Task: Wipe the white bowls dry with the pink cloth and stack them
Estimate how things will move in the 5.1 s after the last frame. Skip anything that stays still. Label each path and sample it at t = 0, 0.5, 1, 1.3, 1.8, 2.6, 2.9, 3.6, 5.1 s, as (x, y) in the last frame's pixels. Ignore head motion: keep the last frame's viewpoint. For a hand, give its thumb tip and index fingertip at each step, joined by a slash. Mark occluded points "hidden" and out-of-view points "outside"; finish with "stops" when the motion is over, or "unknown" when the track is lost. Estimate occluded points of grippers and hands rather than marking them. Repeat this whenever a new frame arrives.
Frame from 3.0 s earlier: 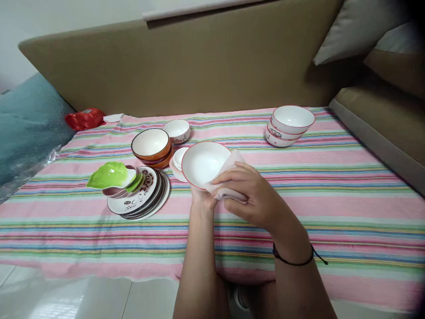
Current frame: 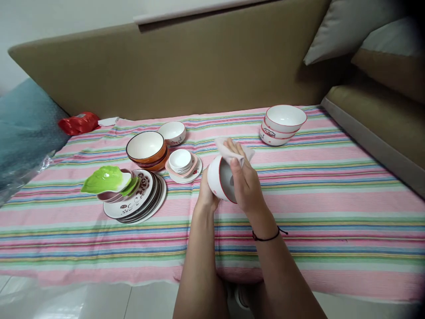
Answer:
white bowl with red rim: (224, 178) (217, 171) (210, 165) (220, 168) (235, 168) (225, 171) (235, 178) (224, 170) (239, 194)
pale pink cloth: (232, 152) (215, 185) (260, 172) (247, 180) (252, 185) (255, 178) (266, 163) (249, 156) (243, 166)
right hand: (234, 160)/(222, 142) (221, 184)/(209, 202) (286, 150)/(265, 158) (244, 157)/(238, 169) (253, 166)/(255, 174) (252, 157)/(244, 168) (260, 151)/(246, 159) (258, 154)/(241, 142) (256, 160)/(237, 167)

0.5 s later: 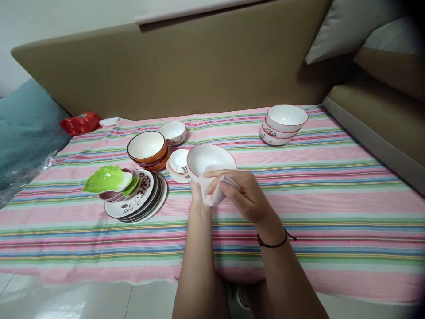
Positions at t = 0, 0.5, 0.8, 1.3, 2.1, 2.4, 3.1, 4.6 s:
white bowl with red rim: (218, 171) (211, 164) (220, 168) (236, 168) (225, 171) (236, 177) (225, 170) (239, 193)
pale pink cloth: (216, 184) (261, 172) (248, 180) (253, 185) (255, 177) (266, 163) (250, 156) (243, 166)
right hand: (221, 183)/(209, 201) (287, 149)/(265, 157) (245, 157)/(239, 169) (254, 166)/(256, 174) (252, 157)/(245, 168) (261, 151)/(247, 159) (259, 154)/(242, 142) (257, 160)/(238, 167)

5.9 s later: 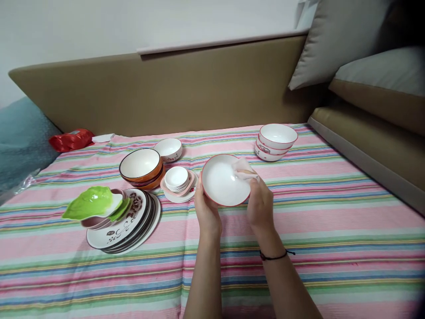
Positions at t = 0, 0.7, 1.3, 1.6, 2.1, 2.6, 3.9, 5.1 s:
white bowl with red rim: (226, 181) (219, 189) (242, 194) (223, 187) (243, 200) (233, 187) (241, 194) (230, 186)
pale pink cloth: (244, 170) (234, 173) (255, 175) (240, 176) (252, 180) (249, 174) (254, 179) (246, 174)
left hand: (199, 180)/(207, 169) (196, 184)/(200, 177) (226, 183)/(230, 182) (201, 184)/(206, 177) (226, 185)/(234, 188) (209, 178)/(221, 177) (221, 186)/(229, 186) (210, 181)/(218, 177)
right hand: (254, 178)/(238, 171) (240, 180)/(226, 181) (268, 179)/(250, 179) (248, 180)/(231, 180) (263, 180)/(248, 184) (258, 179)/(243, 176) (267, 180)/(250, 182) (255, 179)/(240, 177)

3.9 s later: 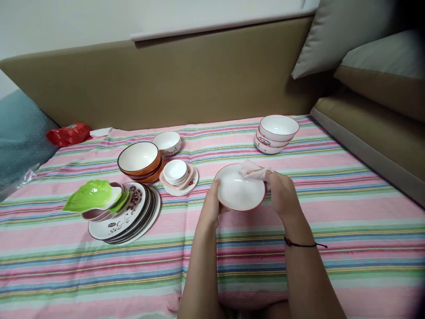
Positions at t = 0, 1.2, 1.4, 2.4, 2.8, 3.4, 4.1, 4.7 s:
white bowl with red rim: (240, 187) (228, 179) (242, 182) (244, 186) (229, 177) (243, 186) (236, 182) (233, 177)
pale pink cloth: (253, 171) (245, 166) (254, 169) (256, 171) (245, 166) (255, 166) (253, 169) (252, 169)
left hand: (219, 179)/(227, 179) (208, 174)/(217, 170) (206, 172)/(225, 179) (225, 177)/(233, 181) (211, 175)/(219, 172) (226, 179)/(233, 181) (211, 173)/(226, 177) (221, 179)/(223, 179)
right hand: (266, 172)/(249, 175) (253, 172)/(239, 169) (264, 171)/(248, 171) (267, 172)/(252, 175) (255, 170)/(240, 168) (267, 170)/(251, 167) (264, 170)/(248, 171) (263, 173)/(246, 172)

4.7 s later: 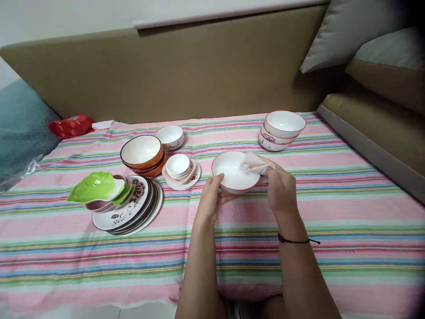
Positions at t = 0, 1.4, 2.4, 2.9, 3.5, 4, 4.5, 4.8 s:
white bowl with red rim: (236, 173) (225, 167) (232, 168) (237, 163) (239, 191) (218, 181) (242, 178) (233, 182)
pale pink cloth: (256, 165) (273, 167) (263, 169) (266, 168) (263, 175) (242, 179) (261, 186) (258, 176)
left hand: (224, 174)/(225, 174) (206, 167)/(219, 164) (214, 168)/(223, 167) (213, 166)/(216, 160) (203, 166)/(225, 169) (191, 180)/(202, 175) (221, 169)/(214, 151) (205, 169)/(213, 160)
right hand: (267, 169)/(249, 168) (281, 160)/(279, 156) (267, 162)/(253, 154) (269, 163)/(254, 159) (248, 178)/(246, 174) (245, 166)/(235, 170) (262, 168)/(251, 163) (256, 169)/(245, 166)

